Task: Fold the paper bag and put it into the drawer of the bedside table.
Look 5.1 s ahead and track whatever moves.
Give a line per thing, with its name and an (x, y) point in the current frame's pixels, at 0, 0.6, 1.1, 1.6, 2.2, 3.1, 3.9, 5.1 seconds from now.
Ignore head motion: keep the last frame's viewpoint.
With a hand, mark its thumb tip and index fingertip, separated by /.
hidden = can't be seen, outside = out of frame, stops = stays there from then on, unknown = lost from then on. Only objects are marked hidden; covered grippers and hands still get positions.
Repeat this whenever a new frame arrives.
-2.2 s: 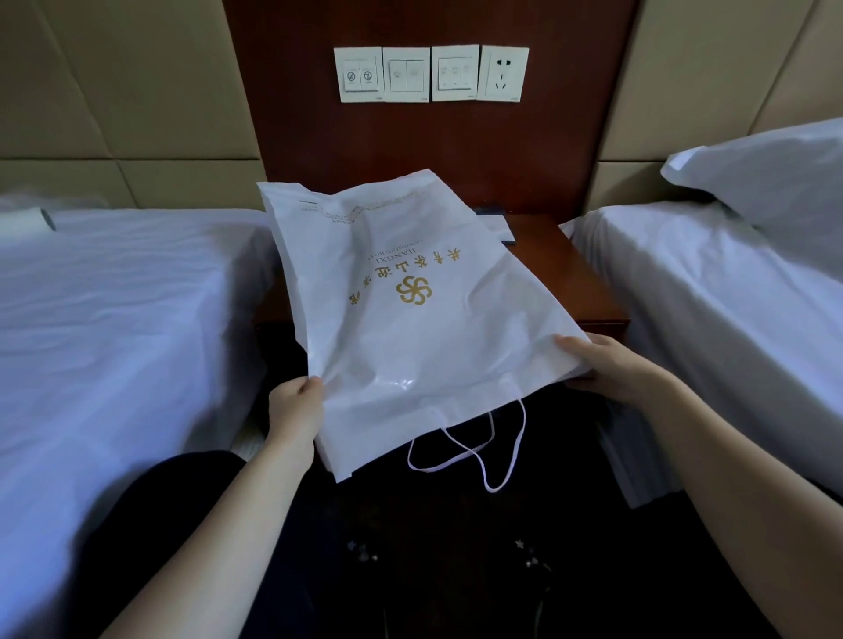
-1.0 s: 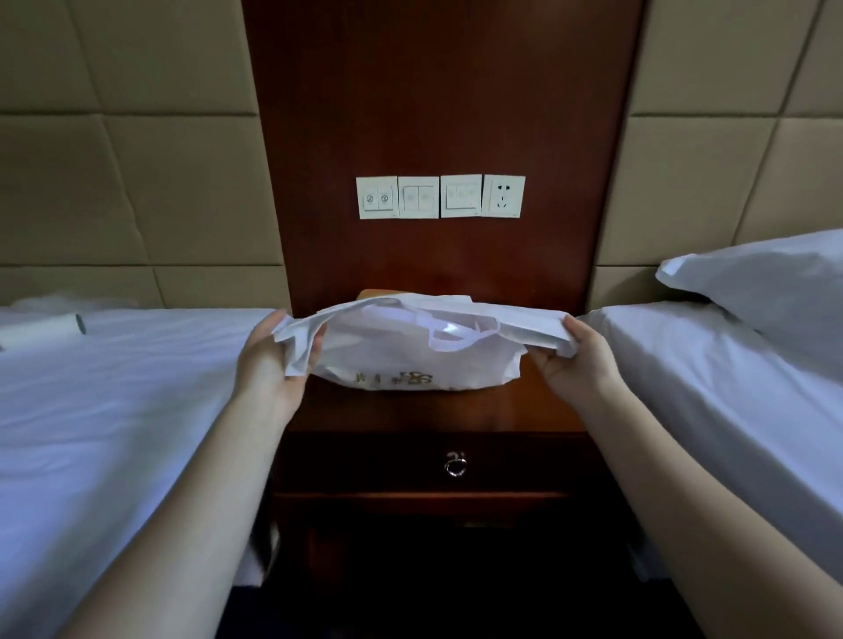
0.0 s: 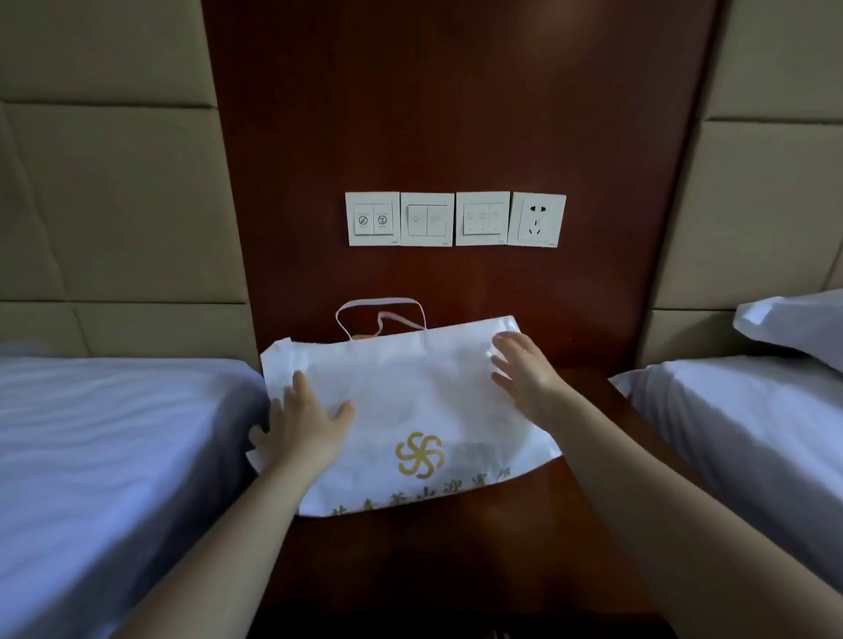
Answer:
white paper bag with gold logo: (411, 415) (412, 433) (408, 427) (409, 423) (396, 448) (404, 578) (237, 611) outside
dark wooden drawer with ring pull: (494, 630) (494, 630) (494, 630) (494, 630) (494, 630) (494, 630) (494, 630) outside
left hand: (347, 395)/(294, 368) (287, 410)/(286, 413) (343, 395)/(293, 389) (419, 407)/(393, 378) (356, 427)/(366, 437) (420, 603)/(407, 599) (187, 584)/(184, 588) outside
right hand: (492, 340)/(489, 335) (528, 387)/(523, 362) (518, 384)/(509, 374) (428, 370)/(428, 345) (406, 424)/(419, 405) (472, 571)/(482, 541) (542, 619)/outside outside

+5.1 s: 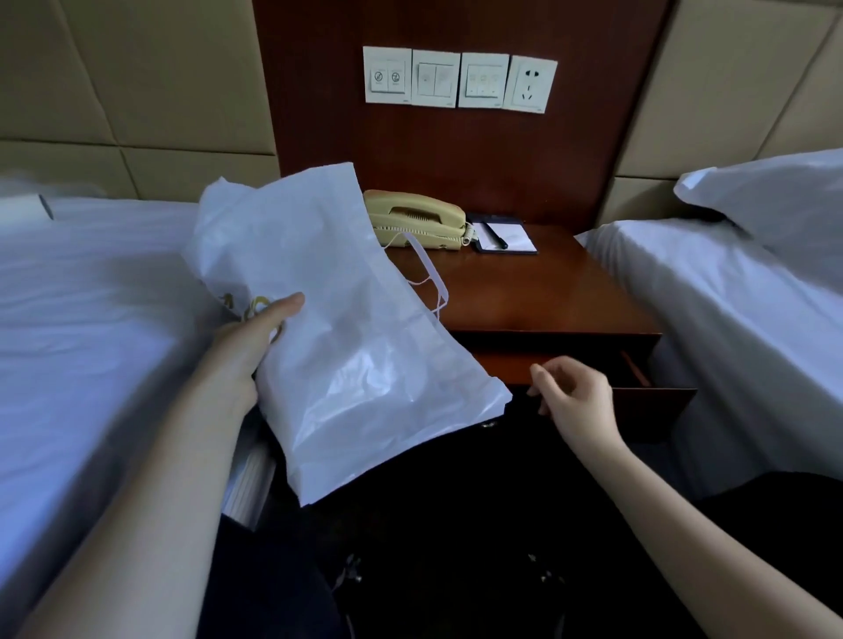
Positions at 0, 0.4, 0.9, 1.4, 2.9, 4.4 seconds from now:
white paper bag with gold logo: (340, 329) (377, 322) (413, 321) (445, 335) (501, 331) (496, 414)
dark wooden drawer with ring pull: (481, 419) (487, 426) (498, 496) (502, 522) stops
left hand: (302, 296)/(293, 317) (328, 297)/(335, 301) (382, 295)/(372, 307) (418, 314)/(410, 326) (398, 306)/(386, 302) (410, 385)/(393, 352)
right hand: (536, 365)/(533, 386) (553, 353)/(538, 393) (574, 406)/(576, 465) (586, 381)/(569, 416) (611, 325)/(606, 324) (579, 380)/(596, 393)

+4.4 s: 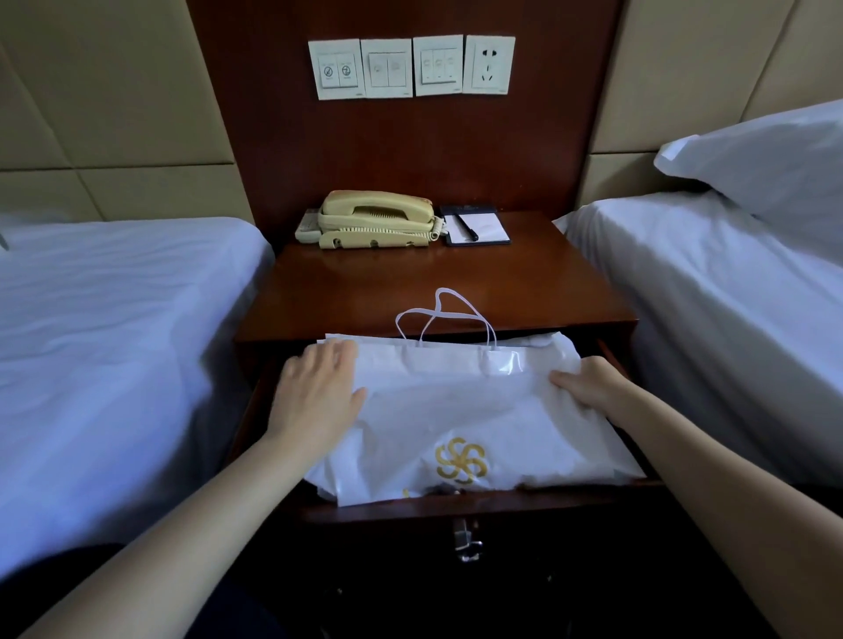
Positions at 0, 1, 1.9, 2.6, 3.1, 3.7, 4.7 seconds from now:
white paper bag with gold logo: (461, 419) (452, 426) (458, 424) (444, 404) (440, 373) (442, 357) (452, 345)
dark wooden drawer with ring pull: (466, 534) (466, 534) (466, 534) (463, 519) (455, 457) (450, 417) (444, 381)
left hand: (367, 395)/(346, 362) (452, 424)/(441, 385) (434, 400)/(421, 373) (468, 443)/(469, 397) (467, 418)/(447, 369) (440, 404)/(444, 356) (441, 372)/(427, 359)
right hand: (551, 375)/(569, 388) (442, 377)/(433, 358) (472, 375)/(465, 368) (499, 452)/(474, 405) (489, 378)/(489, 345) (492, 398)/(481, 359) (484, 363)/(481, 352)

